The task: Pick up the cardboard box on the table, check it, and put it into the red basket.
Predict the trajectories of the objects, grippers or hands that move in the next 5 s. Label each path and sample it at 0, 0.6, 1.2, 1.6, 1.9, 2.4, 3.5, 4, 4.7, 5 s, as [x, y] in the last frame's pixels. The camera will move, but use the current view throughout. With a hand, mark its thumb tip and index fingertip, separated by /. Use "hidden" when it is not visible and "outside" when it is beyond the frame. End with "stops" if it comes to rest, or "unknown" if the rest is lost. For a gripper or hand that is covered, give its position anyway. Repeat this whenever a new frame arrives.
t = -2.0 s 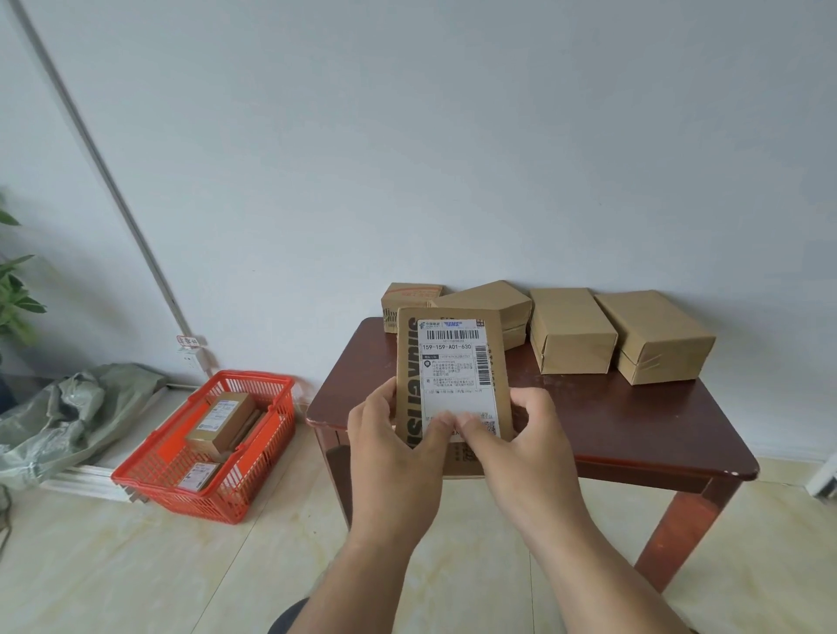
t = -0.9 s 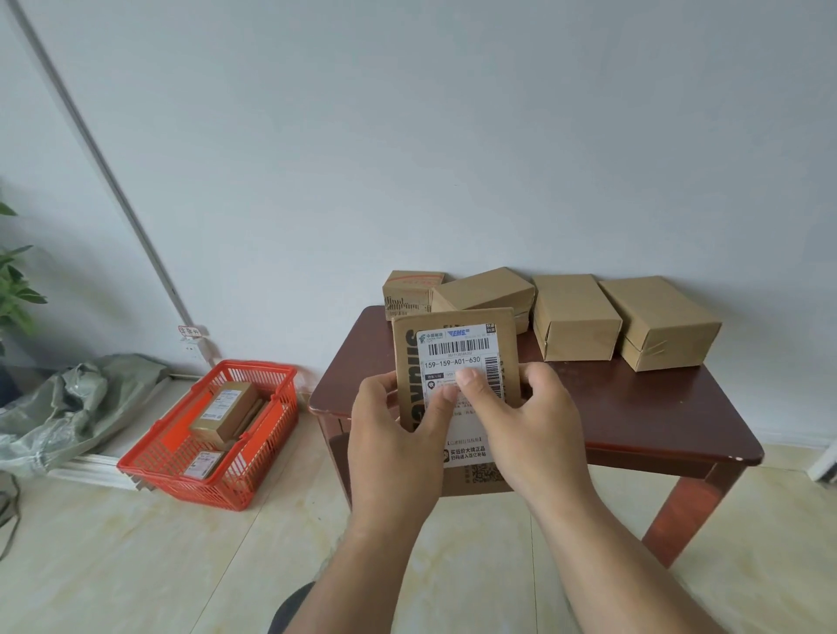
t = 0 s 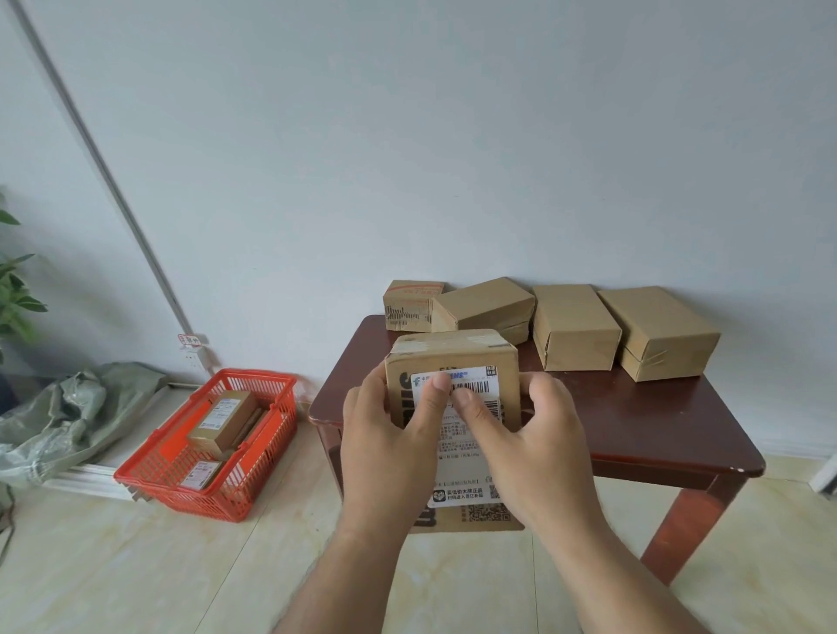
small cardboard box with white shipping label and bold black lettering: [455, 425] [451, 415] [455, 392] [449, 407] [463, 416] [460, 419] [463, 381] [494, 404] [498, 454] [494, 461]
left hand: [442, 365]/[426, 363] [441, 365]/[414, 368] [449, 388]/[412, 360] [438, 377]/[405, 373] [454, 397]/[422, 389] [447, 391]/[419, 375] [477, 415]/[440, 375] [477, 471]/[480, 414] [494, 500]/[457, 472] [489, 503]/[457, 480]
right hand: [463, 389]/[491, 397] [470, 377]/[482, 383] [464, 392]/[499, 387] [457, 402]/[487, 373] [468, 382]/[503, 388] [471, 382]/[497, 384] [498, 398]/[476, 394] [511, 468]/[506, 412] [511, 517]/[526, 474] [506, 495]/[527, 480]

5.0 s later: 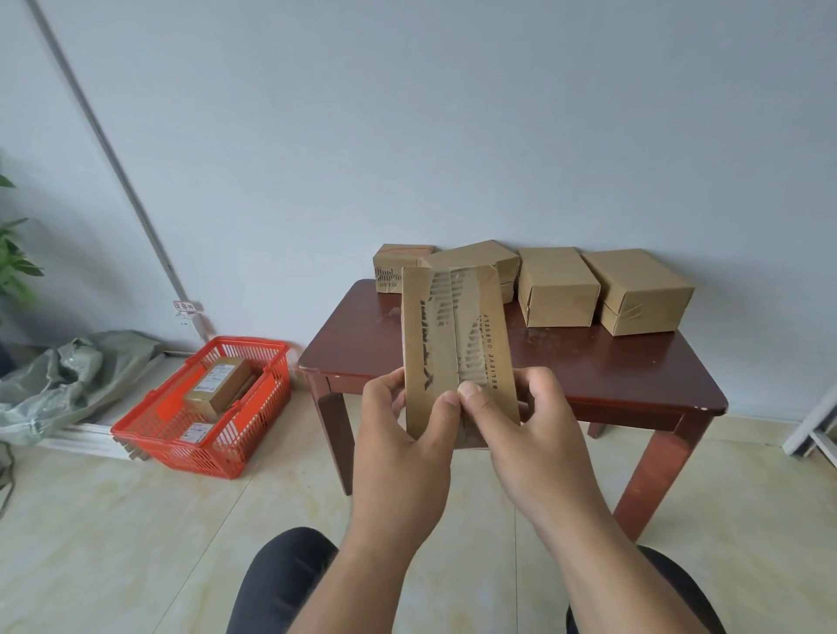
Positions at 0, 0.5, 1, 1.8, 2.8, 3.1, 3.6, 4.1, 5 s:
small cardboard box with white shipping label and bold black lettering: [458, 354] [461, 365] [460, 373] [450, 401] [446, 410] [446, 406] [436, 383] [438, 347] [448, 348]
left hand: [451, 388]/[424, 371] [449, 392]/[431, 362] [453, 379]/[428, 371] [434, 364]/[411, 354] [439, 359]/[413, 346] [440, 352]/[417, 324] [427, 339]/[410, 312] [421, 351]/[416, 317] [445, 357]/[414, 312]
right hand: [467, 383]/[489, 375] [475, 377]/[495, 386] [469, 364]/[487, 366] [459, 375]/[472, 364] [460, 350]/[481, 375] [463, 355]/[481, 358] [448, 353]/[464, 328] [441, 362]/[466, 326] [462, 340]/[479, 315]

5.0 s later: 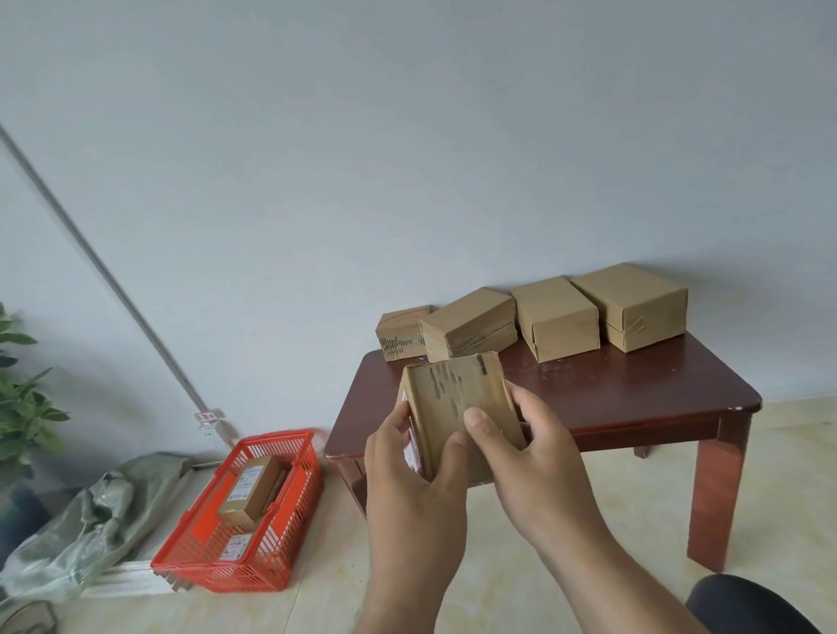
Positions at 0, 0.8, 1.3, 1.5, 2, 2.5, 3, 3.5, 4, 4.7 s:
small cardboard box with white shipping label and bold black lettering: [460, 418] [464, 452] [469, 461] [472, 462] [479, 452] [471, 420] [469, 408] [469, 421] [469, 439] [478, 447]
left hand: [460, 429]/[420, 391] [460, 428]/[428, 424] [457, 419]/[430, 403] [470, 430]/[433, 401] [483, 436]/[441, 411] [479, 470]/[440, 419] [473, 449]/[438, 404] [466, 440]/[439, 406] [467, 430]/[446, 417] [470, 422]/[446, 401]
right hand: [472, 409]/[482, 378] [475, 430]/[493, 423] [478, 428]/[488, 402] [486, 420]/[488, 414] [501, 430]/[513, 420] [493, 451]/[506, 411] [491, 444]/[502, 395] [494, 456]/[503, 412] [488, 456]/[504, 435] [491, 439]/[504, 412]

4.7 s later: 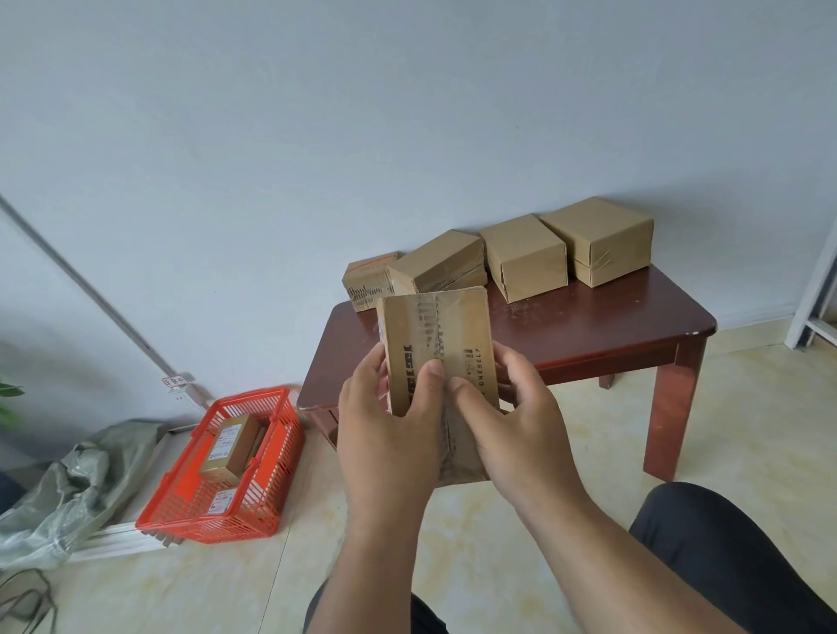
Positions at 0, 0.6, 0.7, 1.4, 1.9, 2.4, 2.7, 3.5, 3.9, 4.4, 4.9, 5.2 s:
small cardboard box with white shipping label and bold black lettering: [441, 382] [436, 372] [437, 368] [430, 362] [446, 375] [444, 354] [438, 331] [451, 344] [443, 353] [440, 352] [444, 352] [438, 331]
left hand: [431, 356]/[406, 338] [426, 337]/[401, 338] [430, 338]/[401, 330] [423, 320]/[394, 304] [435, 324]/[411, 330] [444, 323]/[413, 298] [429, 348]/[405, 318] [452, 353]/[420, 313] [437, 337]/[408, 313] [434, 329]/[411, 314] [441, 335]/[414, 319] [435, 358]/[406, 333]
right hand: [454, 373]/[468, 346] [445, 352]/[464, 343] [446, 335]/[465, 340] [442, 304]/[448, 311] [452, 318]/[463, 331] [462, 321]/[471, 336] [453, 353]/[467, 336] [462, 333]/[480, 329] [455, 346]/[473, 331] [454, 336]/[467, 320] [463, 333]/[472, 337] [456, 369]/[469, 341]

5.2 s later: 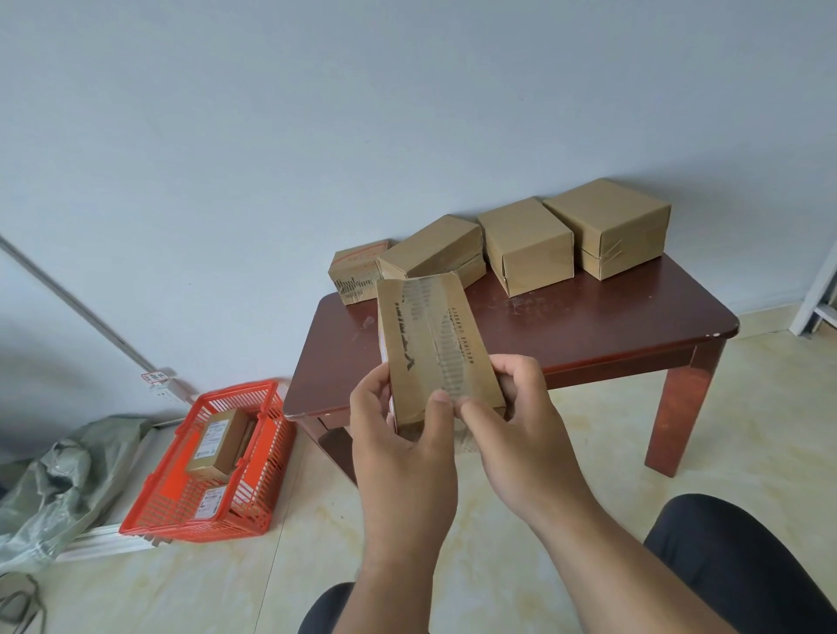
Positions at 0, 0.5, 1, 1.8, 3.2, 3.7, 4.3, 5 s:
small cardboard box with white shipping label and bold black lettering: [438, 356] [436, 352] [442, 360] [452, 385] [446, 408] [448, 399] [438, 371] [447, 392]
left hand: [435, 389]/[401, 361] [441, 380]/[410, 355] [442, 378]/[413, 360] [454, 389]/[418, 367] [439, 362]/[409, 348] [436, 365]/[406, 344] [431, 375]/[396, 351] [441, 383]/[403, 356]
right hand: [460, 400]/[474, 366] [460, 397]/[476, 348] [460, 385]/[473, 343] [467, 378]/[480, 360] [459, 372]/[471, 344] [463, 378]/[477, 367] [455, 395]/[474, 374] [461, 371]/[474, 350]

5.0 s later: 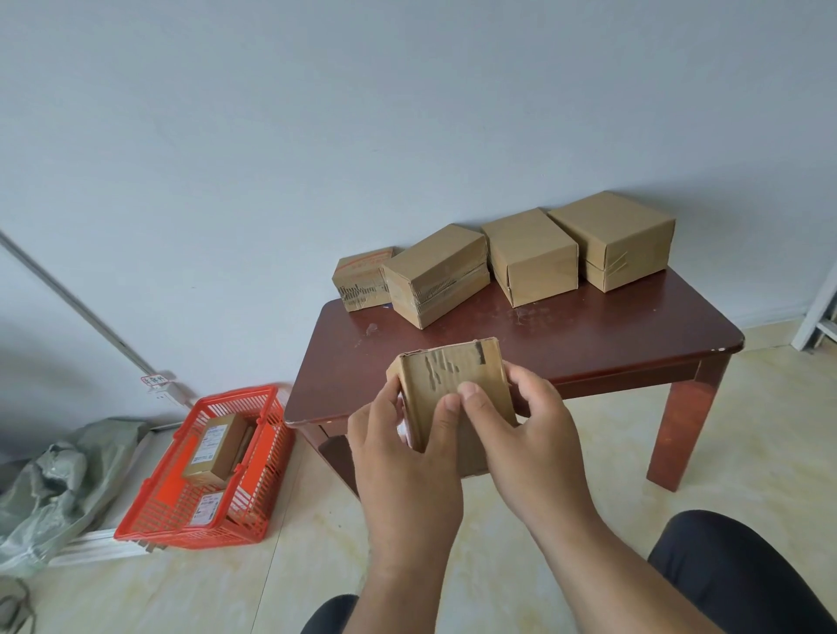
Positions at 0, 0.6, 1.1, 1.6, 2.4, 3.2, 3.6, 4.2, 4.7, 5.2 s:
small cardboard box with white shipping label and bold black lettering: [454, 404] [454, 412] [437, 409] [430, 391] [443, 377] [458, 418] [445, 431] [448, 438] [448, 457] [473, 490]
left hand: [449, 394]/[411, 366] [451, 400]/[408, 368] [440, 393]/[403, 377] [492, 443]/[470, 383] [444, 462]/[408, 389] [466, 485]/[409, 435] [455, 470]/[391, 424] [443, 453]/[401, 439] [451, 459]/[424, 440] [462, 471]/[425, 449]
right hand: [469, 383]/[481, 362] [467, 385]/[489, 386] [463, 394]/[475, 381] [476, 409]/[465, 413] [461, 467]/[475, 379] [479, 481]/[510, 438] [470, 496]/[500, 442] [480, 473]/[488, 414] [481, 472]/[501, 442] [497, 473]/[507, 426]

